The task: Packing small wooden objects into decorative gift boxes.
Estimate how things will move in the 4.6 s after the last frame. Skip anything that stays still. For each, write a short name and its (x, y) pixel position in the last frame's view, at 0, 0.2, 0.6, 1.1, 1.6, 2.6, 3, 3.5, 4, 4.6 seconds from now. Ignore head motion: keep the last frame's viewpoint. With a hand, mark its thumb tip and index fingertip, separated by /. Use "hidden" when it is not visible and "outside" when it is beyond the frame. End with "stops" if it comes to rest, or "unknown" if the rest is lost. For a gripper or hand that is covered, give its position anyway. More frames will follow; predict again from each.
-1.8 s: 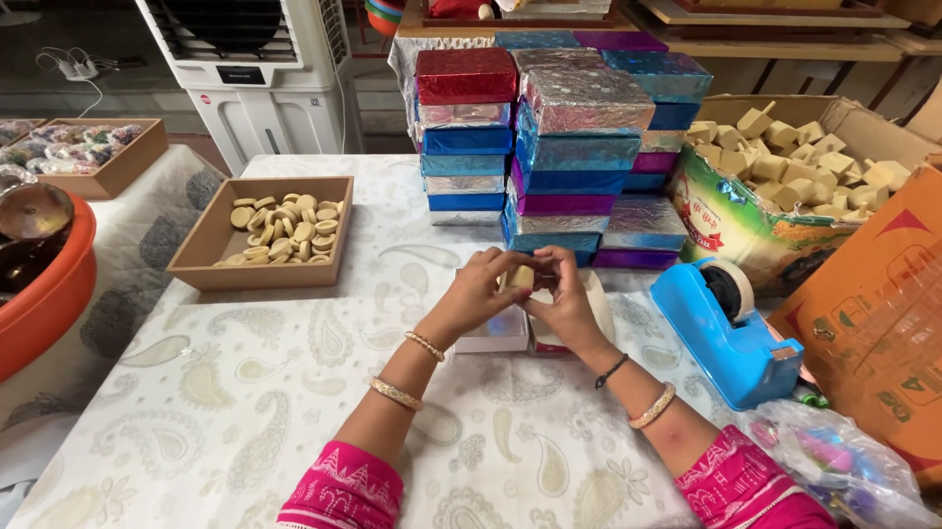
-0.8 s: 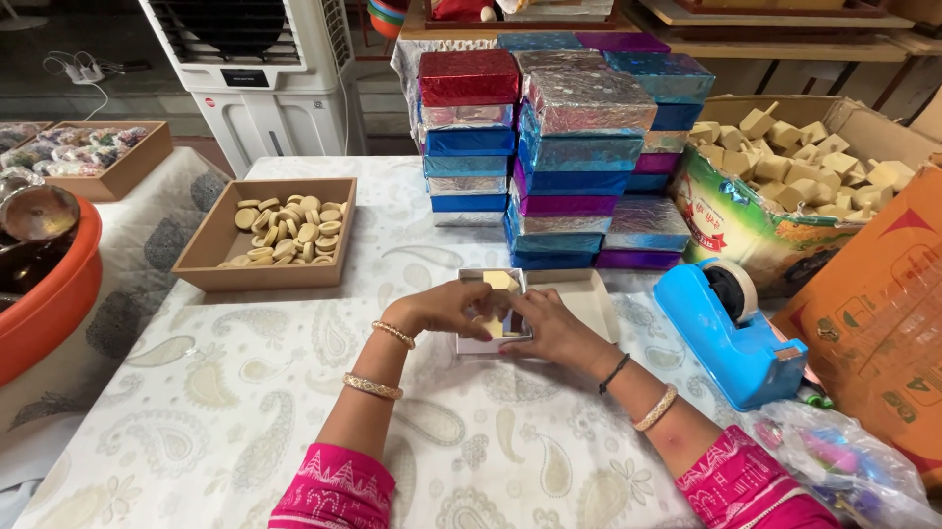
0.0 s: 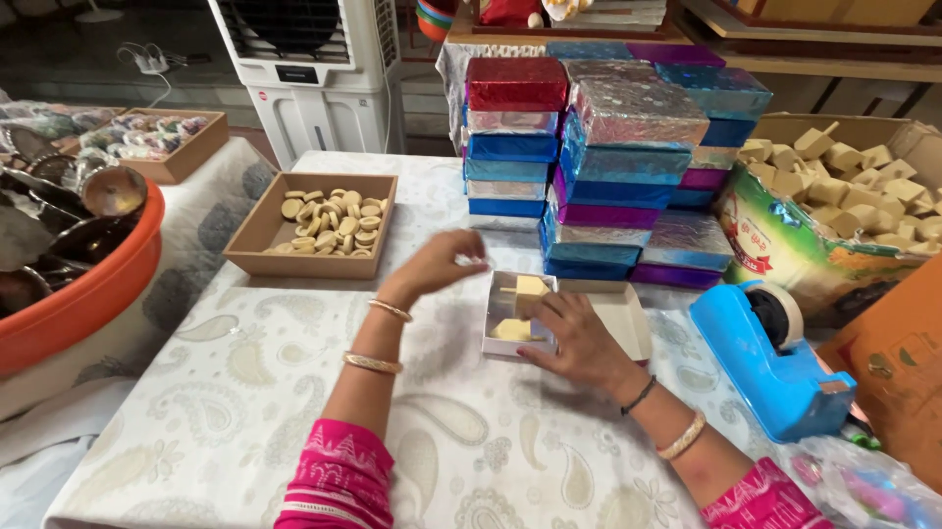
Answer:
left hand: (488, 268)/(480, 260) (387, 209)/(382, 202) (370, 221)/(362, 221) (288, 223)/(261, 219) (303, 196)/(295, 204) (305, 222)/(303, 223) (306, 228)/(302, 232) (331, 250)/(317, 242) (314, 215)/(320, 211) (374, 227)/(372, 217)
right hand: (521, 353)/(529, 320) (497, 403)/(511, 391) (494, 413)/(511, 404) (494, 411)/(511, 404) (494, 413)/(512, 406) (497, 413)/(513, 405) (496, 413)/(514, 405) (495, 416)/(515, 408) (497, 416)/(515, 408) (490, 416)/(505, 409)

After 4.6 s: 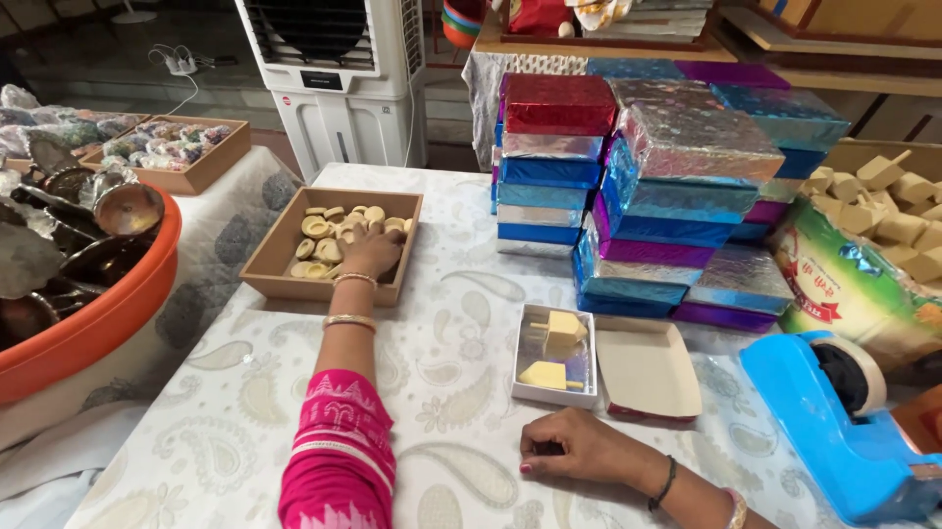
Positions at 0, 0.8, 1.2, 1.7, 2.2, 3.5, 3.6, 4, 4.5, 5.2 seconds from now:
left hand: (399, 245)/(398, 233) (345, 217)/(328, 214) (364, 223)/(350, 209) (387, 235)/(387, 234) (355, 245)/(344, 234) (320, 223)/(304, 230) (327, 245)/(307, 261) (317, 238)/(313, 252) (363, 278)/(329, 256) (335, 230)/(317, 222)

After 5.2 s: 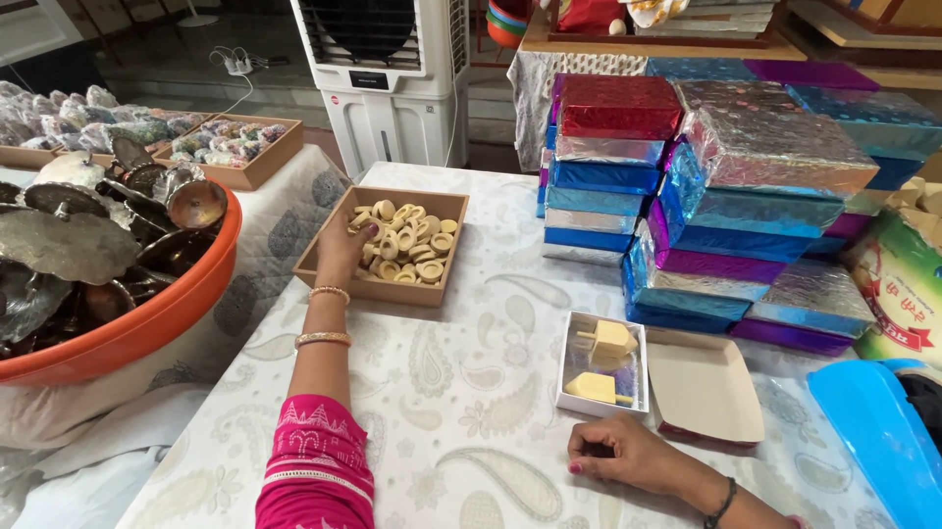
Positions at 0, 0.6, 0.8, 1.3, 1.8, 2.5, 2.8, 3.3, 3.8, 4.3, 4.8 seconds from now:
round wooden disc: (364, 225) (359, 229) (387, 244) (459, 285) (536, 329) (536, 329) (536, 329) (536, 329) (525, 320) (519, 342) (523, 329)
left hand: (375, 226)/(358, 218) (379, 241)/(374, 206) (414, 228)/(420, 220) (563, 330)/(572, 313) (505, 259)/(505, 255) (375, 247)/(378, 237) (375, 248)/(371, 236) (516, 345)/(528, 316) (520, 334)/(527, 309) (508, 358)/(515, 337) (516, 340)/(522, 325)

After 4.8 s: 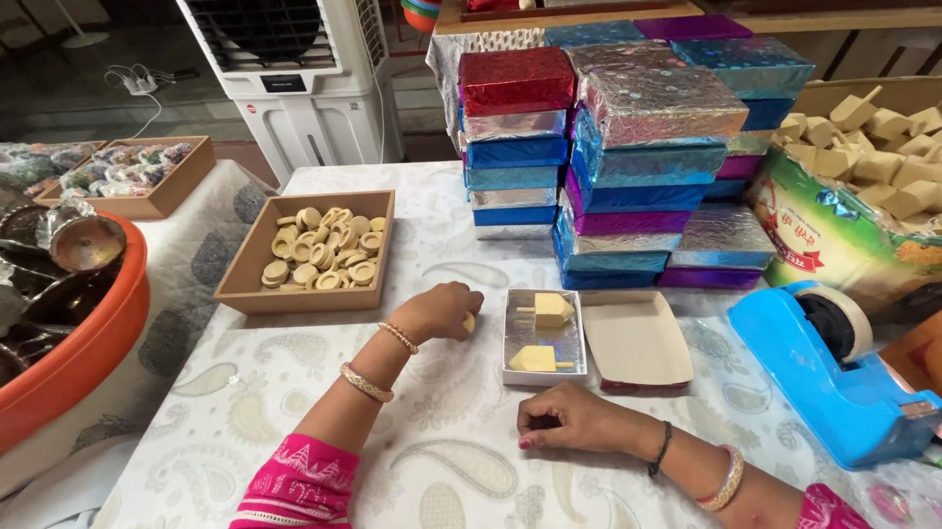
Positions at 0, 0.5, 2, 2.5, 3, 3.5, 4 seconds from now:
round wooden disc: (468, 322) (525, 323) hidden (526, 329) stops
round wooden disc: (468, 328) (525, 328) hidden (527, 338) stops
left hand: (464, 334)/(468, 317) (523, 342)/(534, 304) (529, 333)/(561, 329) (502, 304)/(505, 287) (354, 254)/(349, 253) (380, 254)/(366, 238) (335, 261)/(324, 246)

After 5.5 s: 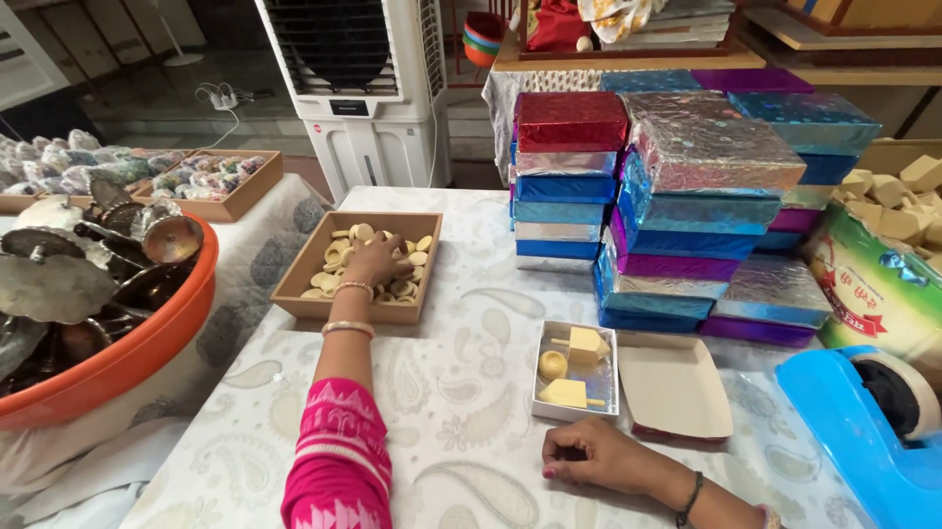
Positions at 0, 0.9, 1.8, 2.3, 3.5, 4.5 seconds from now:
left hand: (409, 271)/(400, 250) (362, 236)/(359, 237) (406, 241)/(404, 239) (355, 238)/(349, 239) (411, 280)/(406, 279) (369, 258)/(357, 272)

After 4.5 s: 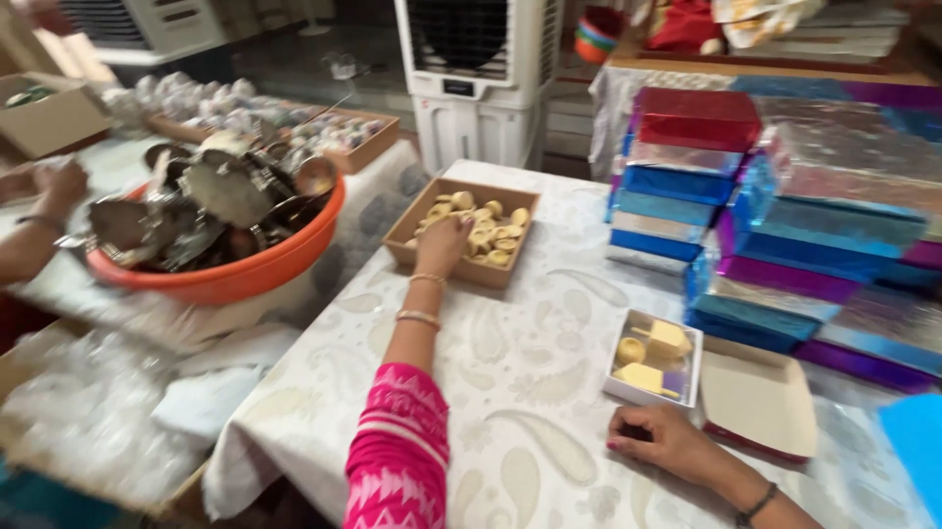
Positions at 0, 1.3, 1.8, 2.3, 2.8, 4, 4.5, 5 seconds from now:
round wooden disc: (631, 350) (631, 350) (631, 350) (631, 350) (631, 349) (627, 341) (691, 374) (716, 373)
round wooden disc: (630, 357) (630, 357) (630, 357) (630, 357) (630, 356) (625, 350) (689, 381) (715, 379)
red foil gift box lid: (757, 403) (757, 403) (747, 397) (741, 372) (745, 371) (796, 410) stops
left hand: (472, 220)/(457, 232) (634, 332)/(635, 329) (632, 335)/(632, 334) (623, 340)/(627, 322) (636, 354)/(634, 339) (630, 358)/(615, 336) (696, 401)/(694, 355) (652, 398)/(648, 361)
right hand: (608, 445)/(617, 446) (782, 349)/(766, 361) (776, 380)/(803, 375) (778, 365)/(798, 344) (779, 352)/(783, 340) (689, 394)/(688, 371) (714, 367)/(698, 346) (702, 376)/(700, 359)

